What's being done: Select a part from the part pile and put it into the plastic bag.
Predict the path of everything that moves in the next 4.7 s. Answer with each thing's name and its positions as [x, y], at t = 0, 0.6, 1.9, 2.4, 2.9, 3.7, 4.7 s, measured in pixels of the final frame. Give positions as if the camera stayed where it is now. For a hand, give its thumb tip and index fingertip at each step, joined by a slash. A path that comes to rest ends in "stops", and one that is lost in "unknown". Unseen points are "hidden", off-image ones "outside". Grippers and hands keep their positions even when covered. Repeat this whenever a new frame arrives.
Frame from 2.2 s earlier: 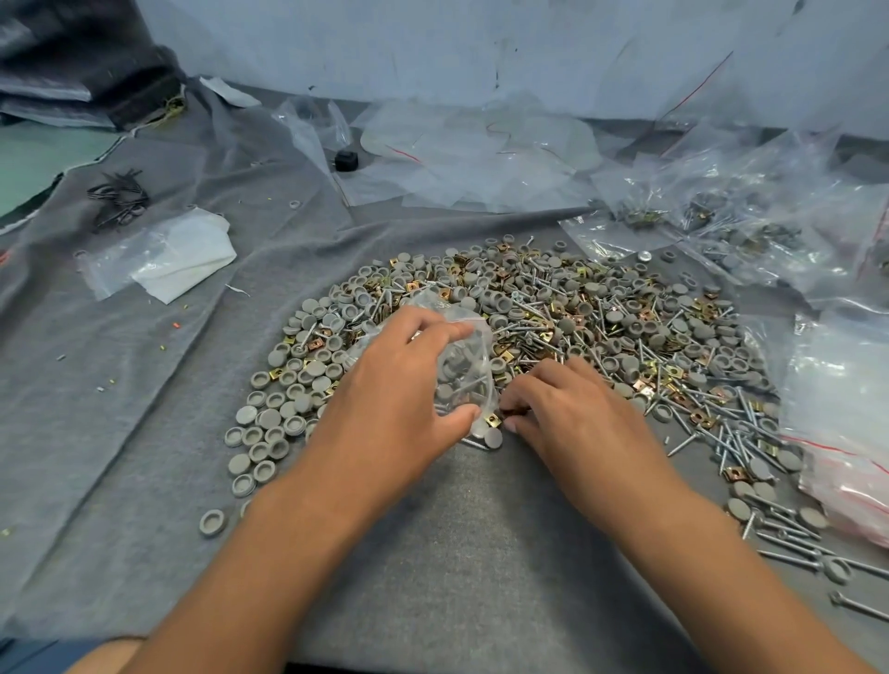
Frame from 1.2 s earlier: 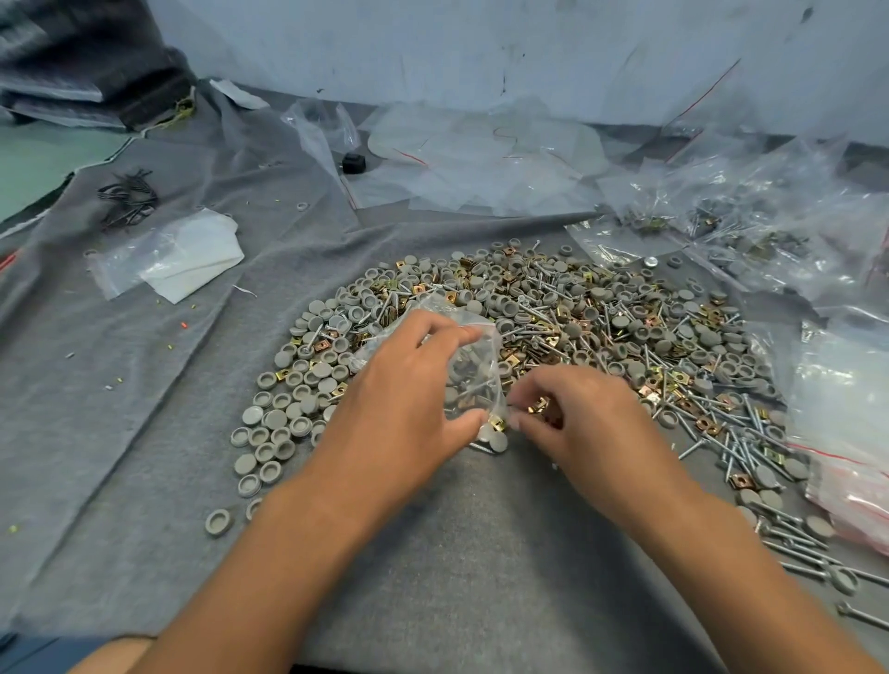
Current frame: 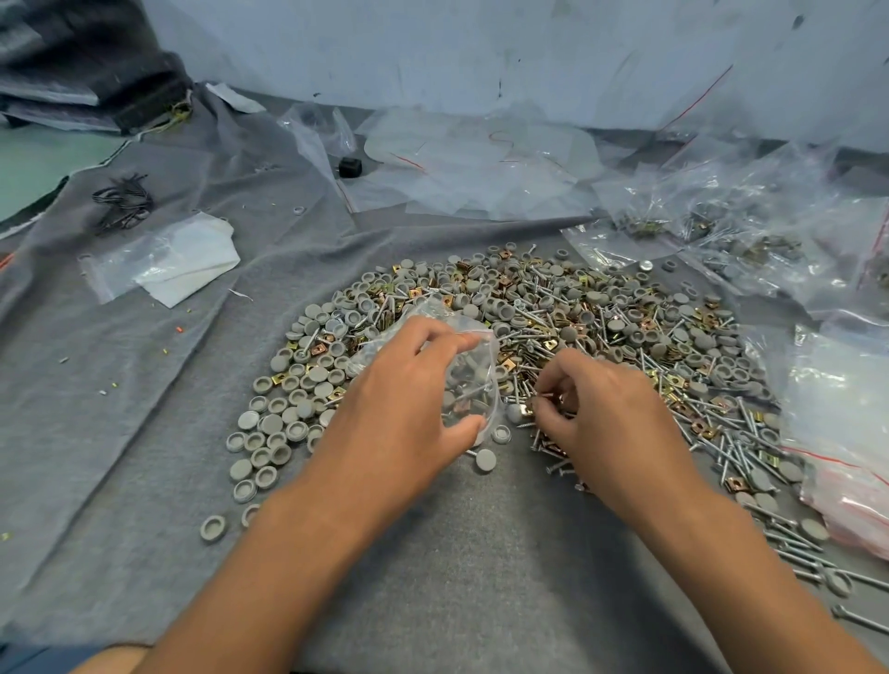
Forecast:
brass square clip nut: hidden hidden [549, 449] [496, 391] hidden hidden hidden
left hand: [492, 421]/[487, 324] [495, 417]/[488, 337] [494, 427]/[487, 333] [501, 418]/[499, 338] [484, 417]/[483, 327] [479, 410]/[466, 320] [482, 411]/[473, 320]
right hand: [537, 398]/[540, 390] [493, 391]/[491, 353] [533, 433]/[543, 429] [488, 409]/[509, 423] [469, 473]/[489, 442] [491, 444]/[496, 425] [496, 425]/[508, 410]

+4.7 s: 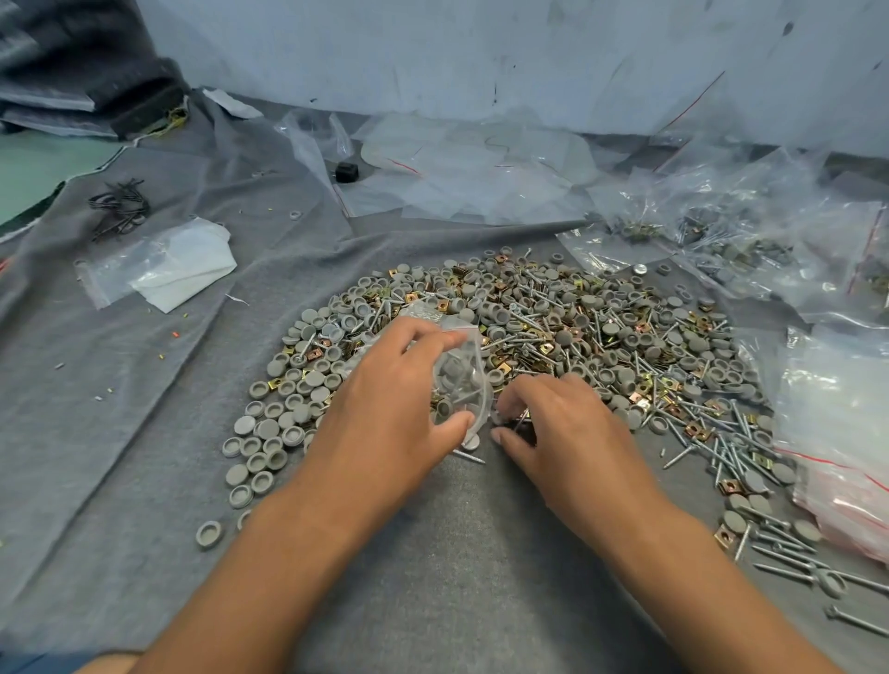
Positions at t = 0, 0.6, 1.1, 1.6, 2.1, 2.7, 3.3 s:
round grey plastic cap: hidden hidden [475, 450] [477, 448] [477, 373] hidden hidden
right hand: [492, 429]/[504, 413] [454, 451]/[474, 427] [487, 428]/[480, 429] [473, 443]/[475, 442] [470, 393]/[476, 362] [454, 428]/[463, 414] [515, 350]/[523, 340]

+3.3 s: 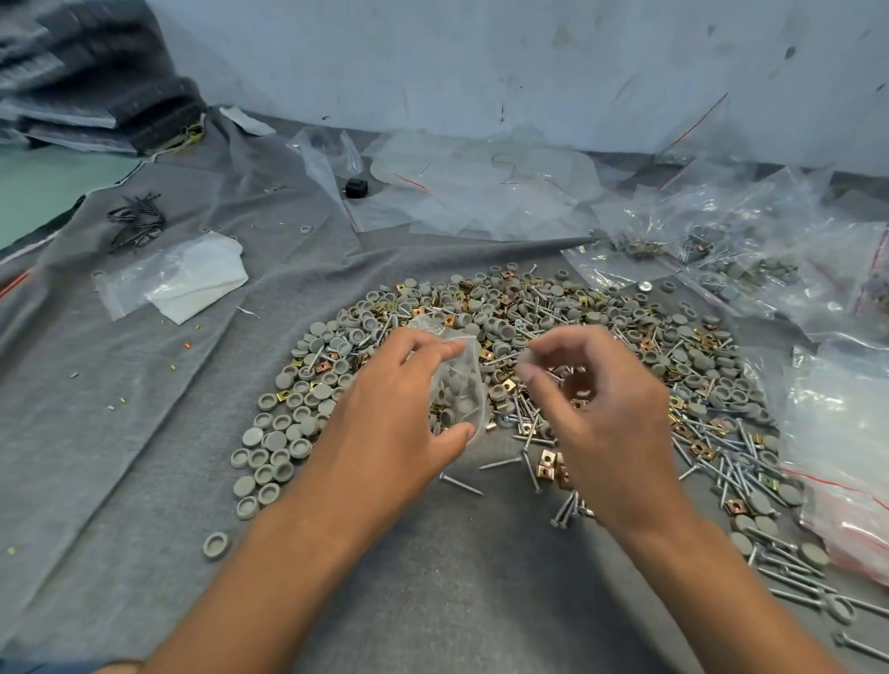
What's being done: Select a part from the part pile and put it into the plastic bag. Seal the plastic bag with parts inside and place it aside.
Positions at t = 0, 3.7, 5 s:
clear zip bag with red seal: [453, 381] [450, 363] [495, 375]
left hand: [479, 426]/[471, 335] [320, 250]/[390, 267] [512, 366]/[487, 309]
right hand: [520, 367]/[528, 357] [503, 444]/[465, 402] [552, 357]/[537, 360]

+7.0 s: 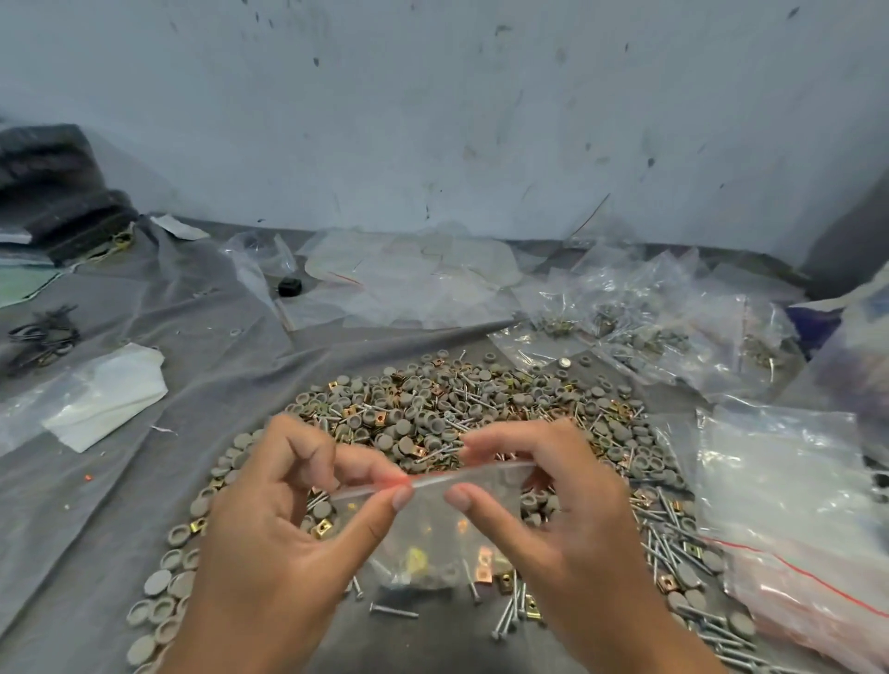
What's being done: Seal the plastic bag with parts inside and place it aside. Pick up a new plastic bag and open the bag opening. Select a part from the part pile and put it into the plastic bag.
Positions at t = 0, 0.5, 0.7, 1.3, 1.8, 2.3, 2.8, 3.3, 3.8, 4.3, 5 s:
clear zip bag with red seal: [431, 531] [618, 299] [669, 325] [709, 347] stops
clear zip bag with red seal: [788, 497] [788, 497] [788, 497] [788, 497] [811, 517] [539, 431] [342, 427] [291, 435] [341, 509] [349, 492] [351, 507]
left hand: [410, 497]/[326, 485] [333, 447]/[320, 405] [340, 444]/[333, 408] [350, 448]/[348, 412] [369, 447]/[359, 418] [473, 511]/[460, 478] [257, 403]/[231, 417] [271, 440]/[291, 407] [450, 520]/[438, 457] [411, 497]/[394, 425] [403, 520]/[387, 443]
right hand: [453, 489]/[459, 450] [655, 241]/[668, 228] [689, 284]/[704, 278] [698, 494]/[704, 462] [749, 562]/[758, 551] [479, 490]/[500, 462] [433, 499]/[451, 492] [433, 422]/[417, 408] [426, 511]/[415, 486] [478, 485]/[473, 453] [431, 504]/[416, 486]

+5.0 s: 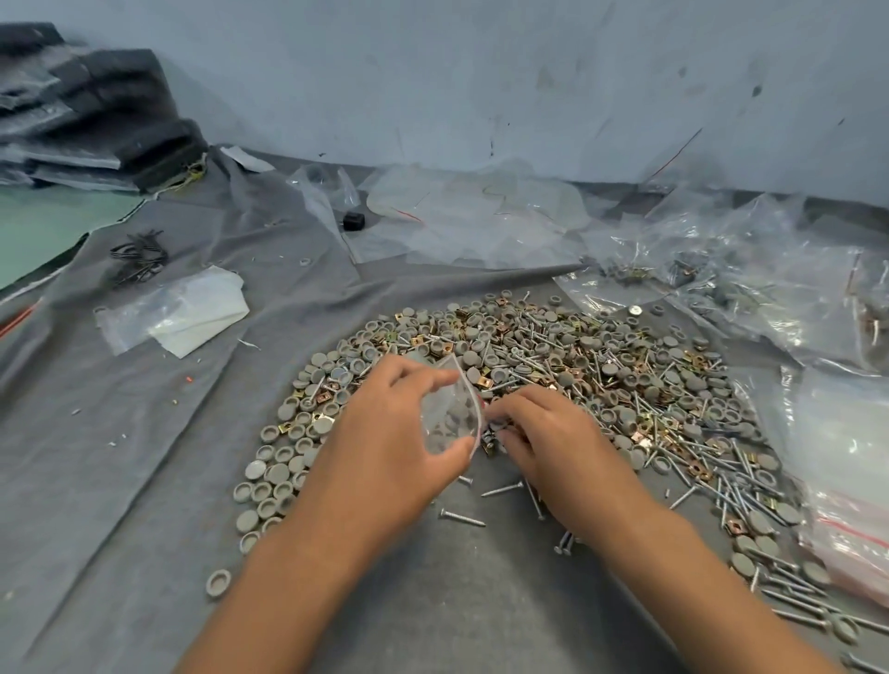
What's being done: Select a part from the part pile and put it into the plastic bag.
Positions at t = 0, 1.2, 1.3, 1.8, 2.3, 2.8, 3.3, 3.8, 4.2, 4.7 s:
clear zip bag with red seal: [447, 409] [416, 380] [421, 383] [457, 398] [460, 396] [441, 375] [448, 384] [472, 395] [471, 398] [481, 403]
round grey plastic cap: hidden [486, 433] [494, 428] [472, 403] hidden hidden hidden hidden hidden hidden
long silver screw: hidden hidden hidden hidden hidden hidden [534, 432] [562, 356] [494, 389] hidden
left hand: [478, 437]/[463, 366] [447, 413]/[434, 344] [450, 418]/[439, 348] [491, 438]/[486, 370] [488, 436]/[478, 358] [469, 406]/[447, 335] [476, 416]/[452, 339] [501, 438]/[486, 359] [508, 437]/[496, 364] [510, 435]/[490, 355]
right hand: [497, 430]/[483, 413] [483, 437]/[475, 419] [492, 425]/[484, 415] [471, 419]/[480, 398] [525, 394]/[529, 387] [497, 441]/[498, 415] [532, 441]/[517, 414] [555, 358]/[572, 311] [487, 400]/[497, 383] [551, 418]/[561, 409]

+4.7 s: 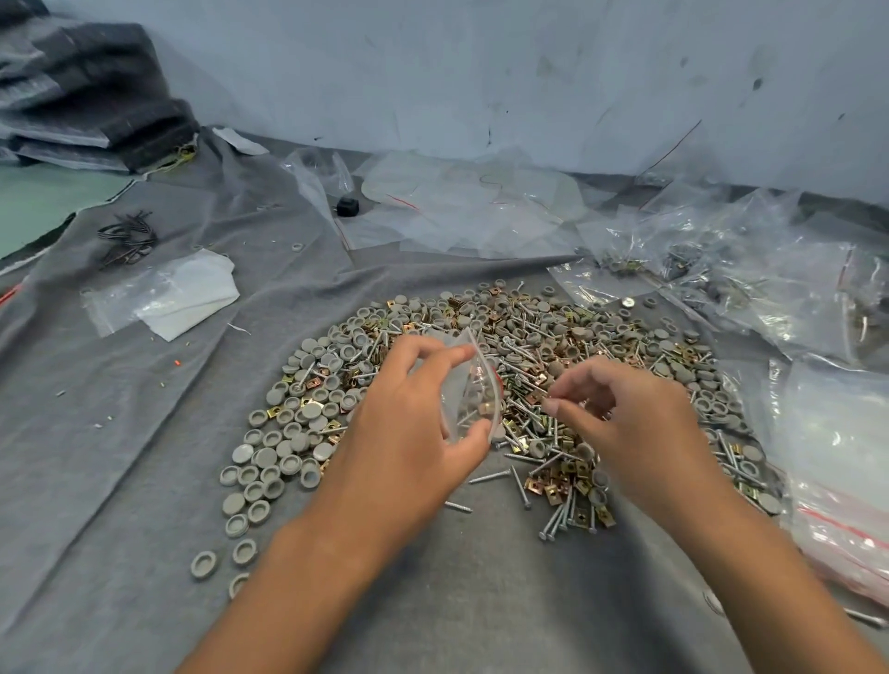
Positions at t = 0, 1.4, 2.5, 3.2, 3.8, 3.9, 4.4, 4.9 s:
long silver screw: [489, 477] [489, 477] [489, 477] [502, 492] [512, 478] [530, 420] hidden hidden
right hand: [540, 406]/[550, 397] [539, 438]/[523, 419] [500, 466]/[500, 449] [514, 471]/[517, 481] [515, 481]/[503, 466] [531, 430]/[516, 430] [514, 392]/[516, 373] [522, 499]/[517, 477]

